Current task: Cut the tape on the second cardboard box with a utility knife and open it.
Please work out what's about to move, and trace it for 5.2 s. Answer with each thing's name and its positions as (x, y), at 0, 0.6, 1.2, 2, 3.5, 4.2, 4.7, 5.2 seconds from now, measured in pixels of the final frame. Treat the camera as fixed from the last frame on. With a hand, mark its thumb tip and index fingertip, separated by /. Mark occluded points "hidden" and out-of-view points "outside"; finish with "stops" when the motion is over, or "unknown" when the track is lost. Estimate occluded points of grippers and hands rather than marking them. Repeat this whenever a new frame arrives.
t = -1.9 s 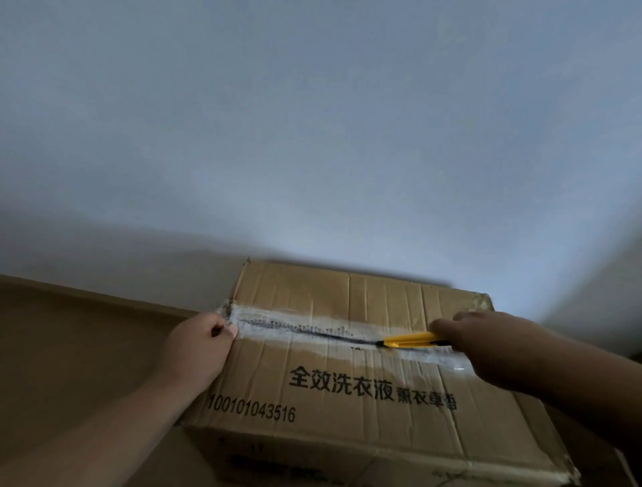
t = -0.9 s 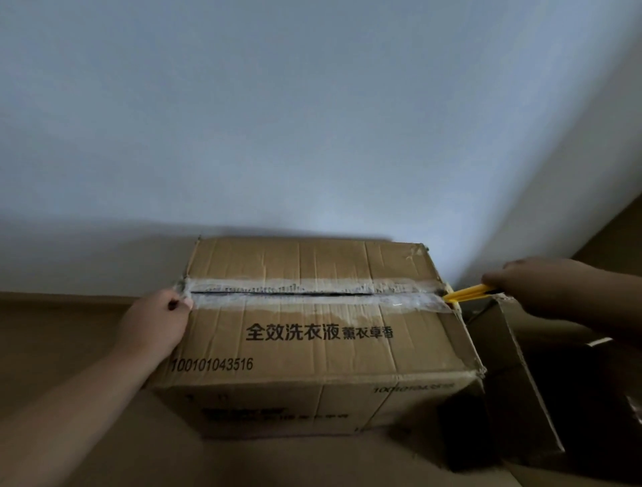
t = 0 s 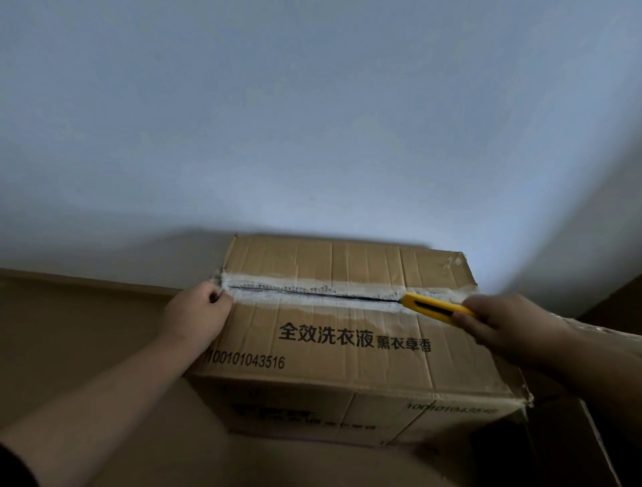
yellow utility knife: (438, 309) (281, 288) (361, 309) (489, 325) (395, 262) (442, 281) (476, 280) (458, 290)
left hand: (228, 288)/(221, 304) (244, 286)/(224, 298) (239, 288)/(220, 303) (247, 292)/(226, 302) (294, 328)/(282, 304) (291, 331)/(267, 306) (316, 339)/(298, 326) (309, 333)/(294, 326)
right hand: (454, 317)/(470, 331) (296, 299)/(311, 309) (379, 325)/(389, 331) (503, 350)/(496, 342) (406, 259)/(418, 259) (449, 284)/(443, 285) (476, 277)/(468, 273) (459, 286)/(443, 289)

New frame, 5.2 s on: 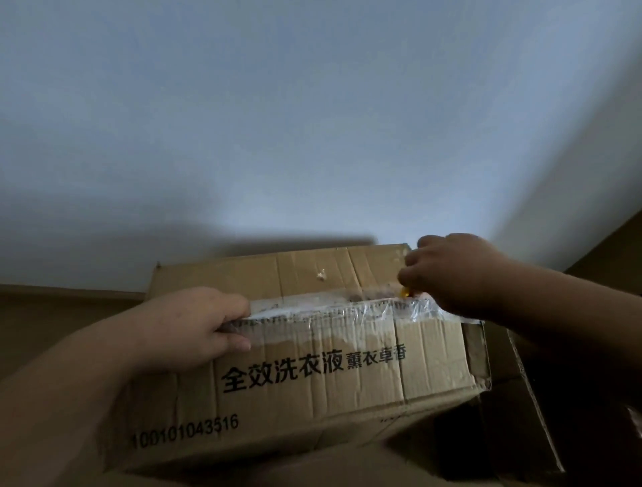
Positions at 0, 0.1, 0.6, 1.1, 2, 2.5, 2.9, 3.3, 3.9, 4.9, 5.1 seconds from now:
large brown cardboard box: (296, 346) (312, 355) (325, 350) (346, 380) (311, 353) (261, 330) (271, 338) (273, 336) (281, 388) (290, 396) (296, 416)
yellow utility knife: (408, 291) (459, 299) (496, 286) (478, 314) (478, 333) (418, 432) (405, 486) outside hidden hidden hidden
left hand: (261, 342)/(244, 336) (269, 353)/(254, 348) (272, 350)/(261, 338) outside/(339, 416) (302, 420)/(293, 401) (241, 409)/(243, 382) (279, 424)/(285, 382) (290, 420)/(292, 398) (327, 468)/(311, 461) (194, 453)/(204, 430) (196, 478)/(212, 437)
right hand: (414, 283)/(399, 287) (475, 290)/(456, 290) (512, 287)/(526, 288) (477, 317)/(492, 331) (469, 338)/(469, 355) (412, 408)/(409, 405) outside/(411, 483) (412, 402)/(412, 408) (334, 362)/(360, 380) (382, 440)/(388, 425) (384, 475)/(389, 454)

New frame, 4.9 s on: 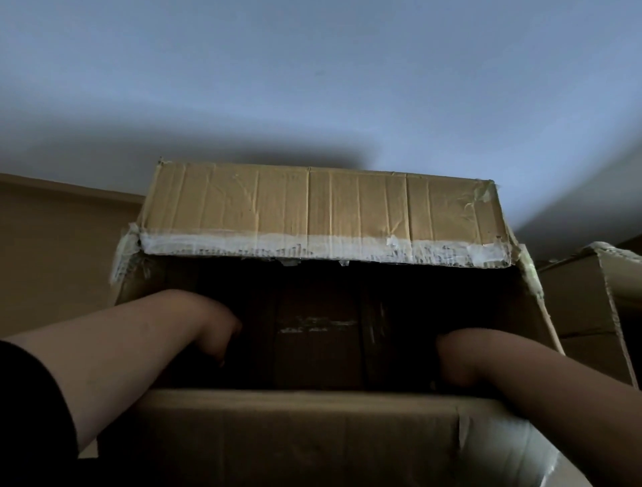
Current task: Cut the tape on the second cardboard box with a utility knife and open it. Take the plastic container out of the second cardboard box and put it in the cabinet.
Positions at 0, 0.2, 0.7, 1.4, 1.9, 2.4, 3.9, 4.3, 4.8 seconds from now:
large brown cardboard box: (326, 321) (333, 344) (337, 338) (335, 333) (334, 331) (355, 345) (328, 264) (351, 248) (351, 248)
clear plastic container: hidden hidden hidden hidden hidden hidden (397, 323) (392, 302) (371, 319)
left hand: (224, 363)/(233, 342) (226, 387)/(242, 350) (280, 306)/(279, 276) (264, 295)/(268, 284) (275, 305)/(281, 280) (304, 263)/(318, 210) (369, 271)/(367, 268) (388, 311)/(388, 311) (366, 311)/(355, 311)
right hand: (427, 379)/(432, 364) (427, 413)/(429, 391) (407, 358)/(416, 314) (412, 319)/(415, 312) (402, 331)/(403, 320) (437, 288)/(439, 243) (409, 294)/(409, 290) (385, 295)/(392, 283) (386, 312)/(391, 311)

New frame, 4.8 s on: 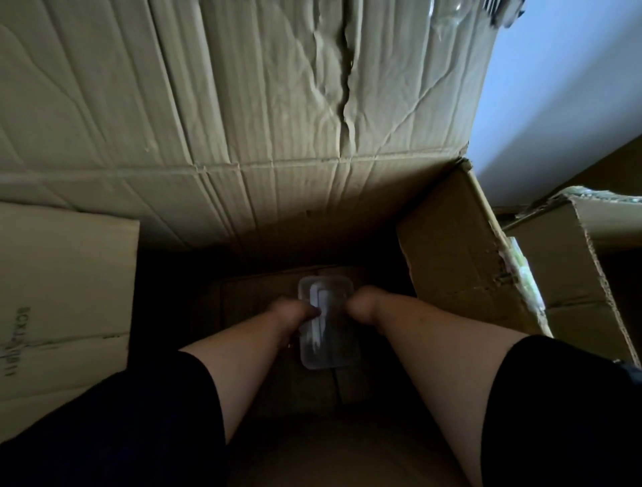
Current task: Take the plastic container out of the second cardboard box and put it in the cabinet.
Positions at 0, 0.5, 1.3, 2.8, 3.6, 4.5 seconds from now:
clear plastic container: (328, 321) (313, 269) hidden hidden hidden hidden
left hand: (320, 314)/(309, 313) (322, 260)/(312, 269) unknown
right hand: (344, 309)/(350, 304) (308, 237)/(296, 270) unknown

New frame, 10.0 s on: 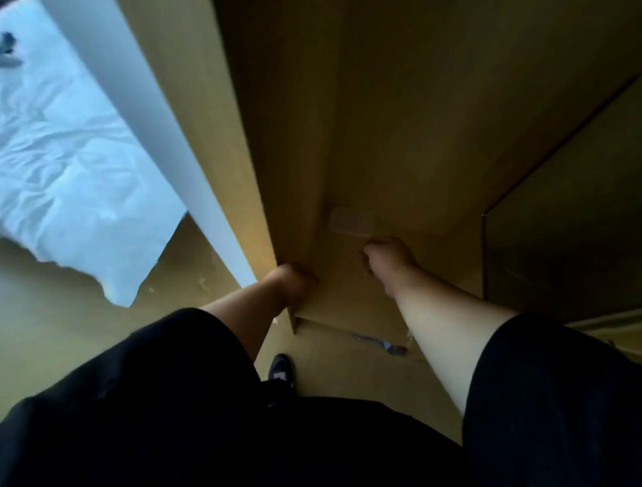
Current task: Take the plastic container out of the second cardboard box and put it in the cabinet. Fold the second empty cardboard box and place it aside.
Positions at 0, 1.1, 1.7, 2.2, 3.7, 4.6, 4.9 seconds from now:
left hand: (313, 282)/(311, 277) outside outside outside outside outside outside
right hand: (363, 247)/(357, 250) outside outside outside outside outside outside

